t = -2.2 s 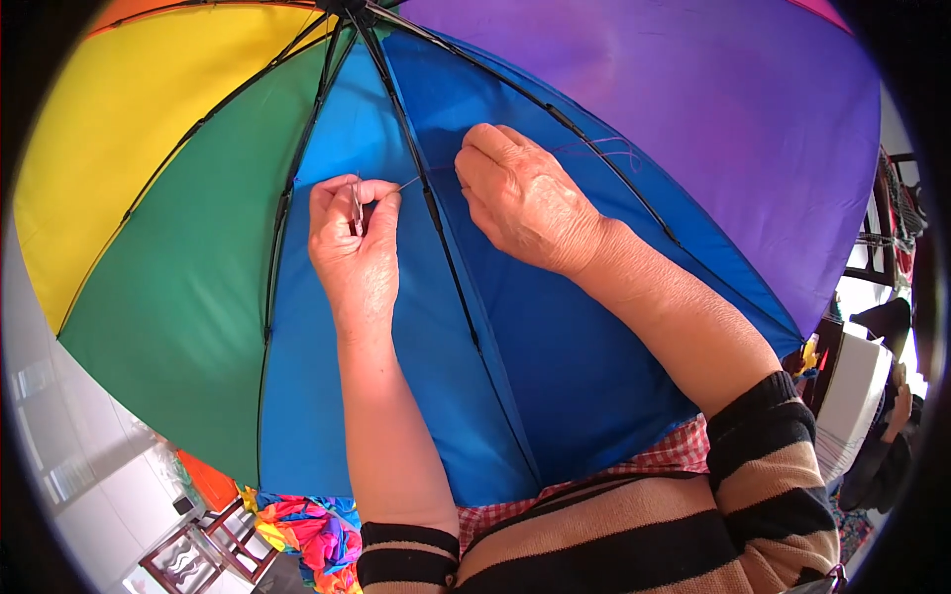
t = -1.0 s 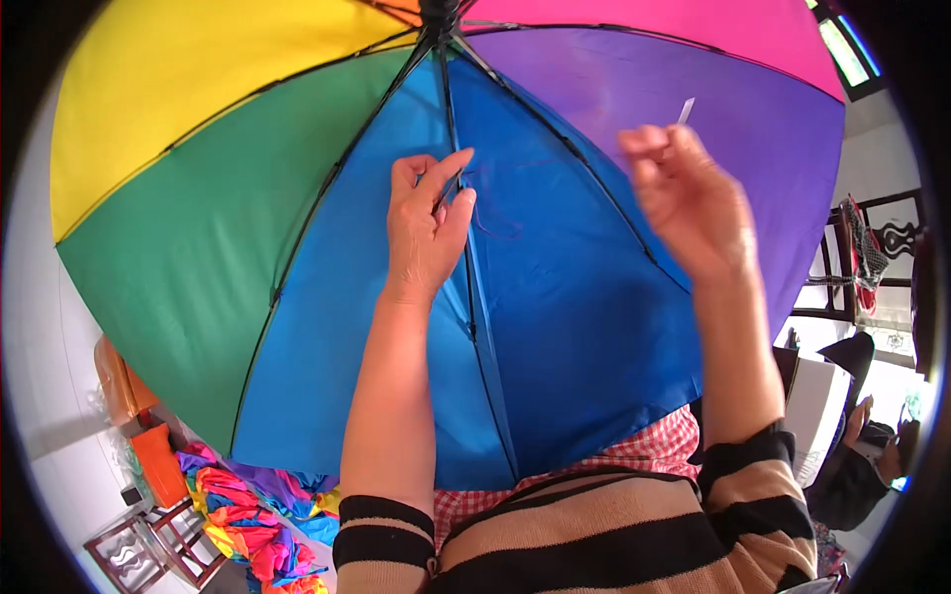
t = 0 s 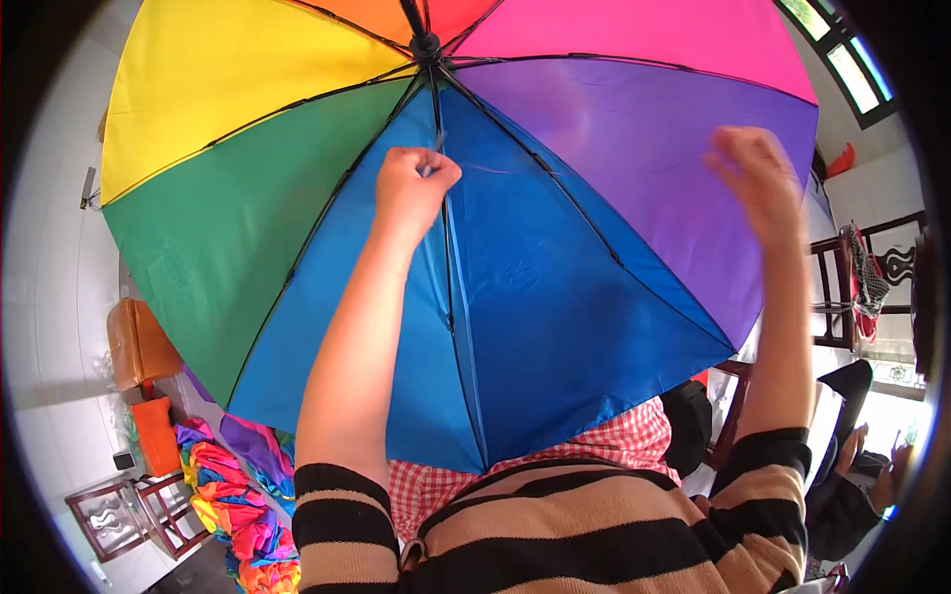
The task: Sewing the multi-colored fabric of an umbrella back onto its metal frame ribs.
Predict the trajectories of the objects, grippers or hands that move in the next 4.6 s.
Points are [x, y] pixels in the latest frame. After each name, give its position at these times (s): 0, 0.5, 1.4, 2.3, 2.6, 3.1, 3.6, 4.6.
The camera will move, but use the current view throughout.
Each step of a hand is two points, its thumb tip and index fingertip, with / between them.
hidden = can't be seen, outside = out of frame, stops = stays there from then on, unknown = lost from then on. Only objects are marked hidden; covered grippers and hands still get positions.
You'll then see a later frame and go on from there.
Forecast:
rainbow umbrella: [443, 148] [446, 138] [451, 156] [451, 153] [454, 149] [456, 158] [456, 174] [468, 258]
small metal thread snips: [432, 157] [402, 152] [431, 176] [418, 216] [446, 180] [445, 187] [427, 284] [414, 320]
sewing needle with thread: [707, 143] [441, 152] [818, 181] hidden hidden hidden hidden [479, 295]
left hand: [449, 171]/[441, 168] [440, 153]/[436, 158] [422, 187]/[416, 181] [416, 231]/[405, 223] [428, 190]/[428, 190] [415, 192]/[420, 195] [439, 291]/[420, 275] [456, 327]/[460, 320]
right hand: [732, 150]/[727, 147] [456, 189]/[455, 176] [861, 212]/[854, 205] [850, 297]/[849, 285] [869, 336]/[870, 318] [872, 319]/[873, 296] [723, 306]/[724, 305] [499, 302]/[500, 298]

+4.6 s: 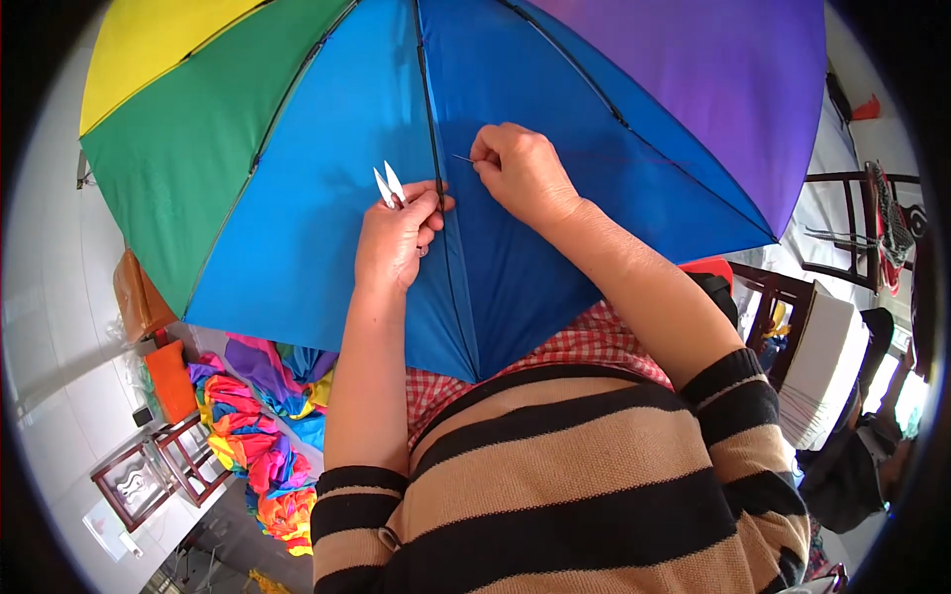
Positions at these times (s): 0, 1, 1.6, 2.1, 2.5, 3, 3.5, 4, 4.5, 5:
rainbow umbrella: [446, 119] [437, 135] [433, 132] [434, 133] [428, 143] [425, 146] [432, 145] [447, 130] stops
small metal thread snips: [391, 189] [398, 188] [396, 188] [397, 191] [400, 190] [410, 190] [410, 195] [393, 196] [392, 199] [397, 191]
sewing needle with thread: [462, 157] [448, 192] [442, 188] [440, 186] [443, 185] [460, 183] [464, 165] [468, 147] [457, 188] [446, 186]
left hand: [436, 191]/[443, 186] [428, 180]/[434, 187] [423, 175]/[435, 190] [419, 179]/[437, 190] [424, 178]/[438, 188] [443, 181]/[450, 187] [449, 195]/[431, 189] [438, 193]/[437, 185] [433, 191]/[434, 183] [431, 185]/[435, 185]
right hand: [484, 164]/[485, 159] [467, 180]/[462, 178] [479, 180]/[467, 174] [484, 180]/[474, 172] [485, 179]/[474, 171] [483, 182]/[474, 174] [782, 79]/[770, 57] [489, 144]/[494, 140] [481, 190]/[481, 185] [464, 188]/[462, 176]

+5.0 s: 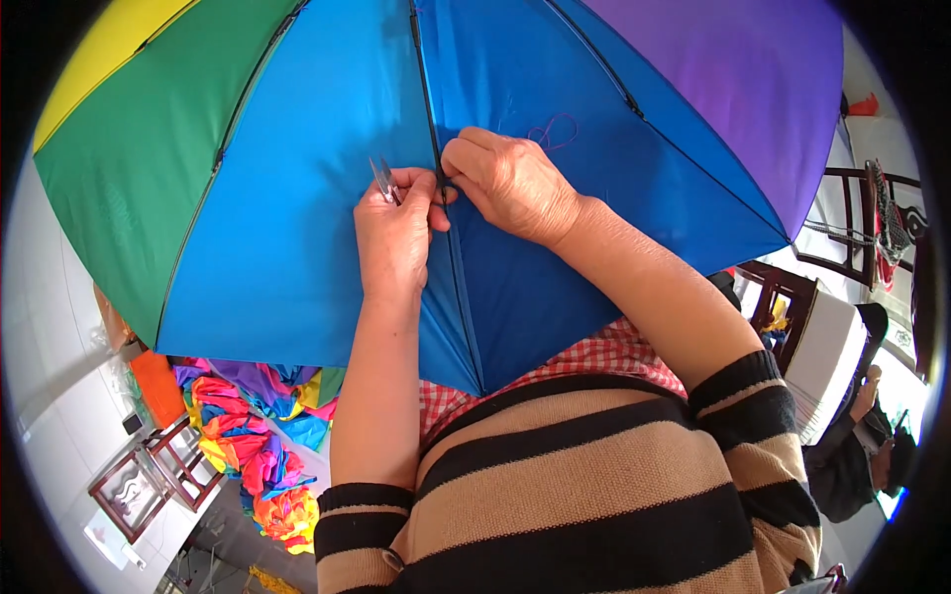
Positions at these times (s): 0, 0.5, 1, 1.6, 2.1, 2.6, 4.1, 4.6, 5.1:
rainbow umbrella: [438, 111] [439, 110] [441, 118] [438, 118] [445, 116] [438, 82] [445, 121] [436, 114] [443, 85]
small metal thread snips: [385, 183] [371, 190] [377, 188] [385, 184] [401, 179] [452, 170] [450, 168] [419, 165] [436, 164]
sewing needle with thread: [443, 177] [424, 180] [446, 176] [466, 160] [755, 14] hidden hidden hidden hidden
left hand: [424, 175]/[428, 174] [405, 178]/[418, 191] [423, 172]/[431, 182] [430, 175]/[438, 183] [444, 181]/[416, 166] [451, 169]/[442, 153] [452, 172]/[444, 169] [417, 185]/[411, 167] [421, 183]/[416, 173]
right hand: [463, 178]/[462, 165] [481, 208]/[477, 172] [485, 184]/[481, 156] [501, 146]/[490, 150] [757, 44]/[736, 39] unknown

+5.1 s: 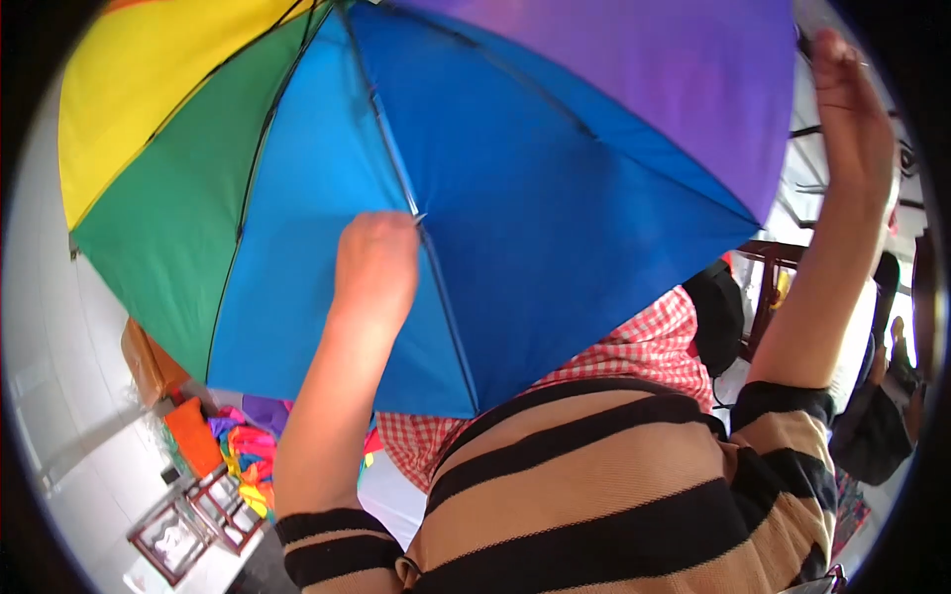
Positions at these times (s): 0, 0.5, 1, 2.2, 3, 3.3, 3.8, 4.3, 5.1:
rainbow umbrella: [409, 148] [368, 16] outside outside [441, 2] [394, 5] [395, 5] [387, 107] [368, 117]
small metal thread snips: [416, 220] [359, 231] [394, 277] [435, 344] [443, 346] [359, 239] [386, 207] [404, 214] [353, 145]
sewing needle with thread: hidden [699, 108] [547, 181] hidden hidden hidden hidden hidden [399, 115]
left hand: [405, 238]/[400, 230] [343, 235]/[337, 239] [399, 280]/[389, 270] [448, 352]/[440, 332] [459, 344]/[441, 338] [387, 236]/[370, 226] [402, 209]/[378, 206] [411, 208]/[403, 206] [383, 139]/[368, 142]

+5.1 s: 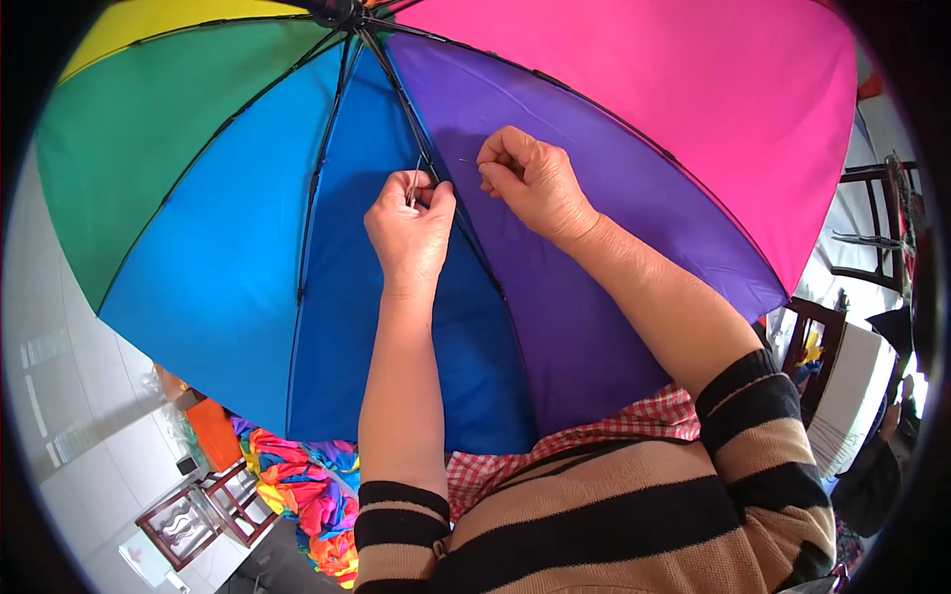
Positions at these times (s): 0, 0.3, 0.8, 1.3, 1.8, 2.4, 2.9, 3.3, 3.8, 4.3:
small metal thread snips: [413, 187] [407, 207] [386, 241] [360, 271] [348, 166] [377, 177] [400, 187] stops
sewing needle with thread: [467, 160] [459, 158] [456, 148] [453, 138] [451, 127] [450, 131] [448, 135] [442, 147] [445, 136] [449, 125]
left hand: [447, 184]/[431, 185] [429, 183]/[422, 187] [432, 226]/[458, 226] [400, 264]/[404, 279] [380, 144]/[385, 150] [411, 153]/[403, 149] [448, 177]/[421, 171] stops
right hand: [486, 167]/[490, 166] [476, 168]/[481, 171] [593, 84]/[578, 105] [865, 116]/[851, 95] [478, 134]/[482, 134] [479, 131]/[482, 127] [480, 138]/[473, 131] [473, 159]/[469, 144] [469, 246]/[468, 243] [478, 138]/[477, 127]

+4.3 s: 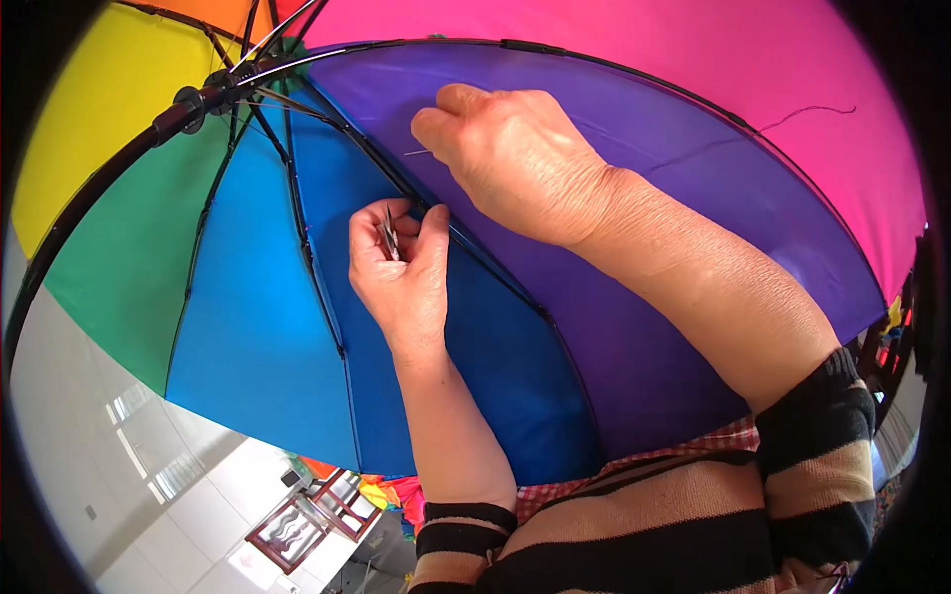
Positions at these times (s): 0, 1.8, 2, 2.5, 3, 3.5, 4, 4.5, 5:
rainbow umbrella: [401, 186] [400, 191] [397, 192] [404, 186] [407, 191] [416, 203] [413, 208] [428, 202] [421, 206]
small metal thread snips: [389, 236] [348, 242] [353, 237] [386, 215] [418, 187] [383, 182] [389, 176] [415, 160] [389, 184]
sewing needle with thread: [416, 151] [392, 200] [397, 196] [428, 177] hidden [650, 15] [455, 153] [436, 166] [417, 180]
left hand: [441, 206]/[408, 209] [379, 215]/[377, 230] [382, 212]/[380, 227] [406, 191]/[402, 205] [454, 183]/[393, 174] [398, 174]/[385, 174] [392, 175]/[383, 170] [418, 177]/[409, 174] [396, 192]/[390, 197]
right hand: [459, 154]/[452, 141] [456, 136]/[432, 134] [454, 137]/[431, 137] [449, 154]/[434, 153] unknown

